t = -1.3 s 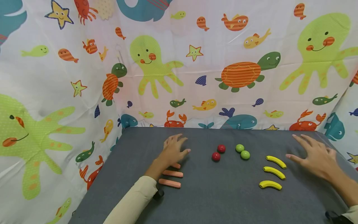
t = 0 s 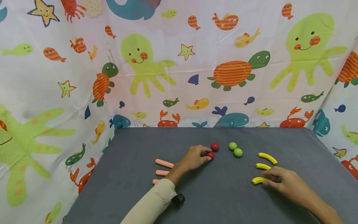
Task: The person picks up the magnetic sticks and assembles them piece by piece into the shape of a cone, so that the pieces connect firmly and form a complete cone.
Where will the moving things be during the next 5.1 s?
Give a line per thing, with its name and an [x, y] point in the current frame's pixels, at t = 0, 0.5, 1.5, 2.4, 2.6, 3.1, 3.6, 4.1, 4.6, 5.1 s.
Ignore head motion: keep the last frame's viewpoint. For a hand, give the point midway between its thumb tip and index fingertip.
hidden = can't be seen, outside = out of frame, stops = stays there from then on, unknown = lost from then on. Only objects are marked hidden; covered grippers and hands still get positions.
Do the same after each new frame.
red magnetic ball: [210, 156] [210, 157] [212, 165] [220, 176] [221, 177] [220, 177] [222, 177] [223, 176] [226, 176] [227, 178]
curved yellow magnetic stick: [261, 180] [261, 181] [246, 175] [236, 180] [235, 181] [234, 182] [236, 185] [230, 192] [226, 192] [221, 189]
left hand: [212, 153] [214, 156] [217, 163] [223, 174] [223, 175] [223, 176] [219, 176] [220, 182] [224, 193] [219, 185]
right hand: [261, 179] [262, 180] [246, 176] [235, 180] [234, 181] [233, 183] [227, 176] [221, 174] [223, 176] [226, 177]

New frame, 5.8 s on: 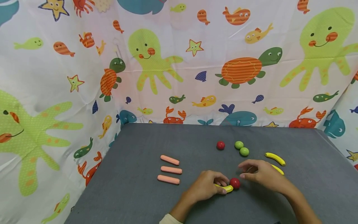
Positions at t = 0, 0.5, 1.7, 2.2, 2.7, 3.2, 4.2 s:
curved yellow magnetic stick: [277, 169] hidden [271, 172] [264, 171] [252, 172] [244, 174] [244, 173]
right hand: [240, 171] [259, 160] [267, 169] [260, 167] [250, 168] [242, 169] [242, 169]

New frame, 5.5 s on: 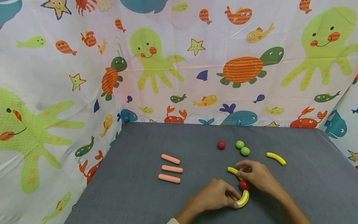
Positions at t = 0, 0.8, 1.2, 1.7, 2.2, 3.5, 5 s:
red magnetic ball: [222, 145] [222, 145] [222, 145] [222, 145] [222, 145] [222, 145] [216, 165]
left hand: [240, 202] [246, 205] [240, 192] [228, 164] [224, 146] [225, 144] [219, 163]

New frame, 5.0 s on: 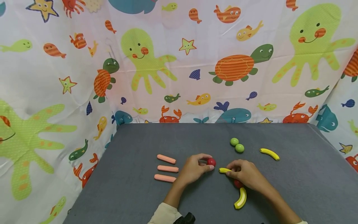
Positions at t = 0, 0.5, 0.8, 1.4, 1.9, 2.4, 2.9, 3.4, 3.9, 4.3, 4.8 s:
red magnetic ball: [238, 184] [238, 184] [238, 184] [235, 185] [234, 186] [234, 186] [234, 186] [233, 186] [230, 188] [225, 187] [222, 187]
red magnetic ball: [211, 163] [211, 165] [211, 167] [213, 168] [214, 168] [215, 168] [214, 168] [217, 166] [225, 164] [230, 166] [232, 167]
curved yellow magnetic stick: [242, 198] [242, 199] [240, 198] [233, 201] [233, 201] [233, 201] [234, 201] [229, 199] [219, 195] [211, 187] [209, 182]
curved yellow magnetic stick: [228, 171] [228, 172] [228, 170] [226, 171] [226, 171] [226, 171] [226, 171] [228, 170] [232, 173] [234, 179] [233, 181]
left hand: [213, 161] [214, 164] [214, 165] [215, 166] [216, 167] [218, 167] [232, 196] [227, 199] [217, 192] [210, 182] [209, 173]
right hand: [226, 171] [227, 171] [228, 170] [225, 170] [225, 171] [223, 169] [223, 169] [225, 167] [226, 166] [230, 164] [230, 166]

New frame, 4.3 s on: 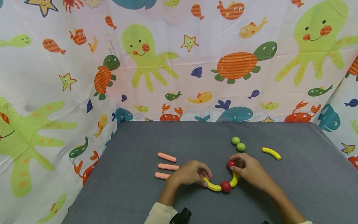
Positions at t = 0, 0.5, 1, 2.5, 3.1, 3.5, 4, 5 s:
red magnetic ball: [225, 187] [223, 186] [215, 181] [202, 175] stops
red magnetic ball: [232, 165] [233, 166] [232, 168] [227, 179] stops
curved yellow magnetic stick: [211, 186] [210, 181] [205, 173] [203, 162] stops
curved yellow magnetic stick: [235, 179] [234, 180] [228, 181] [214, 185] [217, 186] [217, 186] hidden hidden
left hand: [211, 181] [209, 172] [206, 164] [206, 161] [220, 162] [232, 175] [231, 178] [230, 180]
right hand: [231, 164] [231, 165] [230, 166] [226, 177] [229, 169] [240, 157] [254, 148] [265, 151]

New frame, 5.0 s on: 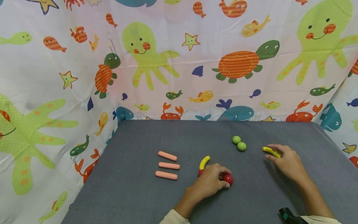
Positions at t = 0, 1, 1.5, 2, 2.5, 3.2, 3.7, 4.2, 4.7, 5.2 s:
curved yellow magnetic stick: [272, 151] [271, 159] [270, 159] [261, 159] [252, 161] [241, 166] [237, 168] stops
left hand: [231, 179] [231, 179] [231, 179] [231, 178] [230, 177] [230, 177] [231, 178] [230, 172] [215, 157] [206, 159]
right hand: [266, 150] [269, 157] [268, 156] [259, 155] [250, 156] [239, 161] [235, 163] stops

